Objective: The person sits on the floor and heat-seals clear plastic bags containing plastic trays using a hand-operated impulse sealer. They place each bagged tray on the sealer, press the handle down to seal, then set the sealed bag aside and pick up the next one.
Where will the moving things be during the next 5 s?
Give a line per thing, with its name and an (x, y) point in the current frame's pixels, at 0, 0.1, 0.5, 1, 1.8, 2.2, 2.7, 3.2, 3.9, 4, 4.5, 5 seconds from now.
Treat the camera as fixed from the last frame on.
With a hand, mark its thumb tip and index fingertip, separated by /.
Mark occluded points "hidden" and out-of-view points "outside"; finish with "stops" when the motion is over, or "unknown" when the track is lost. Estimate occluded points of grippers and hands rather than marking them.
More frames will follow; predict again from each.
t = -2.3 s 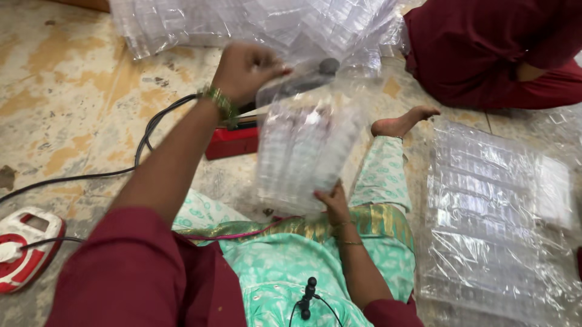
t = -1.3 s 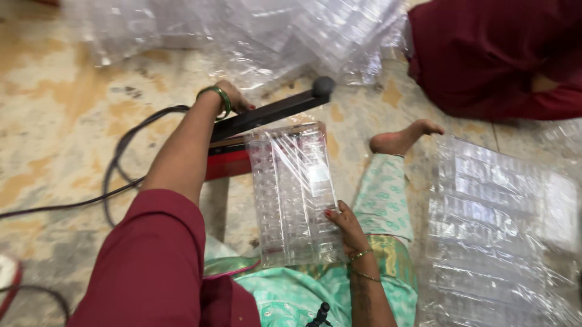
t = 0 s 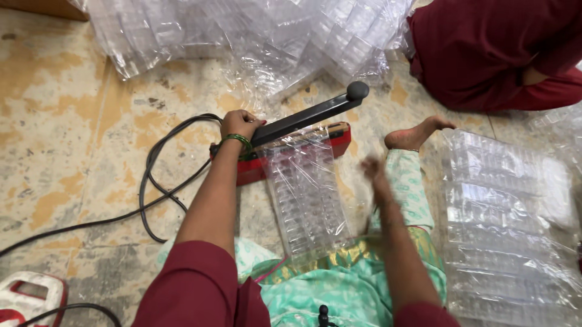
clear bag of plastic trays: (307, 195) (307, 198) (310, 199) (309, 204) (309, 204) (309, 204) (306, 196) (329, 188) (251, 84) (234, 49) outside hidden
left hand: (268, 120)/(258, 121) (267, 122)/(258, 124) (265, 128)/(258, 131) (264, 140)/(257, 145) (264, 137)/(257, 143) (262, 130)/(255, 136) (286, 188)/(254, 183) (311, 227)/(299, 195) (257, 207)/(262, 190) (259, 214)/(264, 196) (262, 203)/(268, 192) (237, 194)/(247, 189)
right hand: (379, 150)/(363, 147) (378, 105)/(387, 100) (337, 82)/(347, 101) (334, 103)/(340, 120) (335, 103)/(339, 121) (335, 92)/(343, 108) (329, 192)/(335, 181) (355, 246)/(363, 205) (308, 154)/(299, 135) (291, 113)/(285, 95) outside (350, 160)/(337, 153)

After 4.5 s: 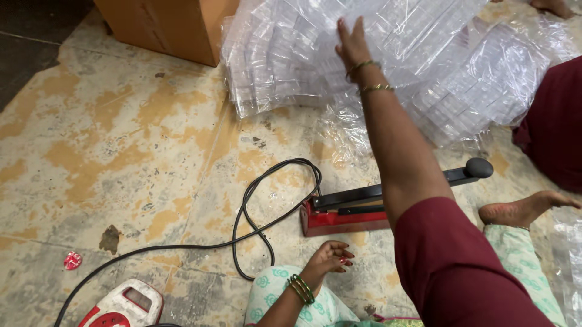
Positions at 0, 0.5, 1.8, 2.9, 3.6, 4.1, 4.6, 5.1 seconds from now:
clear bag of plastic trays: outside outside (559, 242) (539, 247) (430, 286) (439, 309) (440, 309) (448, 259)
left hand: (341, 260)/(345, 247) (316, 245)/(322, 238) (303, 305)/(299, 289) (362, 258)/(354, 230) (411, 265)/(409, 250) (428, 280)/(436, 274) (413, 269)/(410, 265) (548, 216)/(516, 201)
right hand: (335, 6)/(361, 1) (447, 235)/(429, 223) outside outside (514, 307)/(526, 301) (527, 323)/outside (448, 316)/(487, 281) (438, 290)/(448, 271)

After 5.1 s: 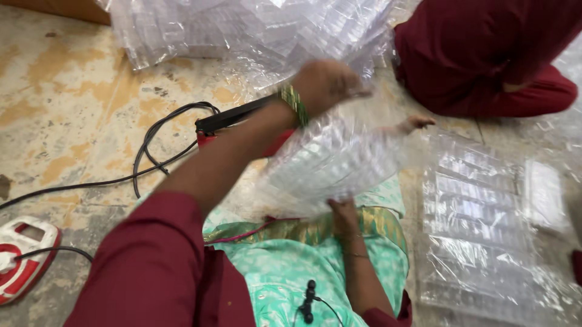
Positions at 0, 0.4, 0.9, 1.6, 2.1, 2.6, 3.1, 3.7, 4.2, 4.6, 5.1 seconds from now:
red and black impulse sealer: (246, 123) (246, 123) (246, 123) (246, 123) (246, 123) (269, 125) (270, 133) (270, 135) (266, 130) (258, 127) (258, 127)
clear bag of plastic trays: (327, 163) (349, 159) (321, 173) (288, 190) (286, 184) (283, 178) (286, 187) (286, 187) (286, 187) (286, 185) (299, 183)
left hand: (362, 95)/(346, 91) (356, 79)/(351, 68) (308, 98)/(302, 97) (259, 115)/(244, 119) (252, 111)/(246, 112) (253, 111)/(247, 113) (256, 123)/(250, 125) (252, 125)/(247, 128) (251, 120)/(248, 122) (252, 101)/(244, 92) (290, 205)/(277, 191)
right hand: (330, 196)/(341, 183) (365, 193)/(365, 192) (352, 195)/(345, 195) (328, 195)/(319, 192) (325, 188)/(322, 187) (318, 70)/(315, 73) (320, 109)/(324, 113) (324, 109)/(321, 113) (319, 97)/(321, 100) (316, 188)/(317, 184) (330, 223)/(333, 203)

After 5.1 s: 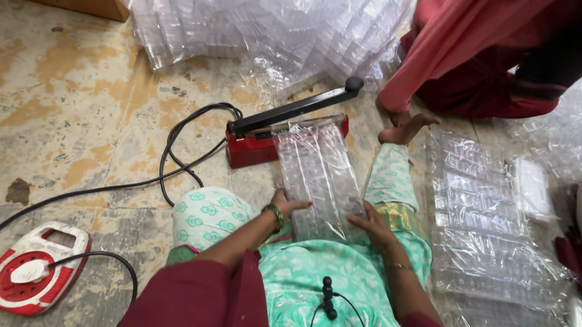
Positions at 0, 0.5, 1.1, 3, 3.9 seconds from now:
clear bag of plastic trays: (320, 183) (350, 179) (338, 122) (250, 9) hidden
left hand: (309, 205)/(293, 191) (313, 225)/(302, 189) (304, 165)/(288, 130) (308, 209)/(308, 201) (259, 197)/(264, 187)
right hand: (351, 221)/(351, 202) (354, 233)/(362, 204) (354, 182)/(356, 159) unknown

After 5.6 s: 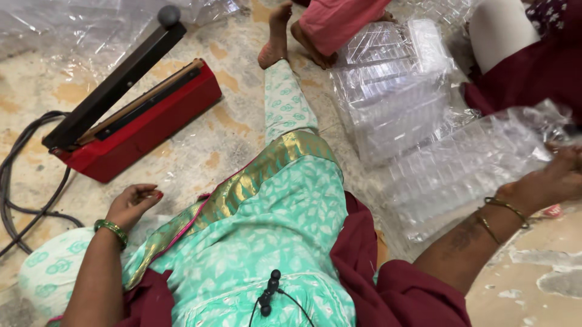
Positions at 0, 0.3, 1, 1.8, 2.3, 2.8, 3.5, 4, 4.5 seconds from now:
clear bag of plastic trays: (464, 173) (456, 147) (165, 154) (170, 155) (213, 109) (250, 110) (202, 156) (201, 163) (196, 155)
left hand: (161, 195)/(158, 185) (190, 172)/(184, 152) (129, 113)/(142, 108) (122, 128)/(129, 123) (132, 16)/(131, 29) (198, 31)/(188, 32) (111, 101)/(103, 107) (112, 95)/(108, 101) (115, 95)/(112, 101)
right hand: (575, 150)/(566, 158) outside/(578, 117) (215, 107)/(222, 94) (241, 131)/(244, 94) (243, 139)/(240, 121) (280, 125)/(278, 121) (237, 148)/(234, 150) (232, 149)/(233, 149) outside

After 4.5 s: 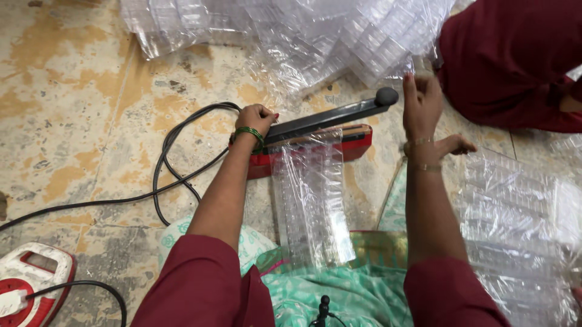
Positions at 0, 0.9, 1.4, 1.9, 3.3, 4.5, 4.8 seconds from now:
clear bag of plastic trays: (314, 202) (308, 213) (308, 213) (308, 213) (355, 192) outside hidden
left hand: (280, 115)/(273, 117) (267, 129)/(263, 134) (266, 128)/(262, 134) (264, 129)/(262, 134) (321, 237)/(318, 203) (304, 242)/(316, 228) (287, 246)/(300, 231)
right hand: (407, 78)/(412, 85) (360, 89)/(362, 118) (359, 89)/(362, 118) (358, 88)/(360, 115) (352, 255)/(357, 229) outside (338, 87)/(356, 55)

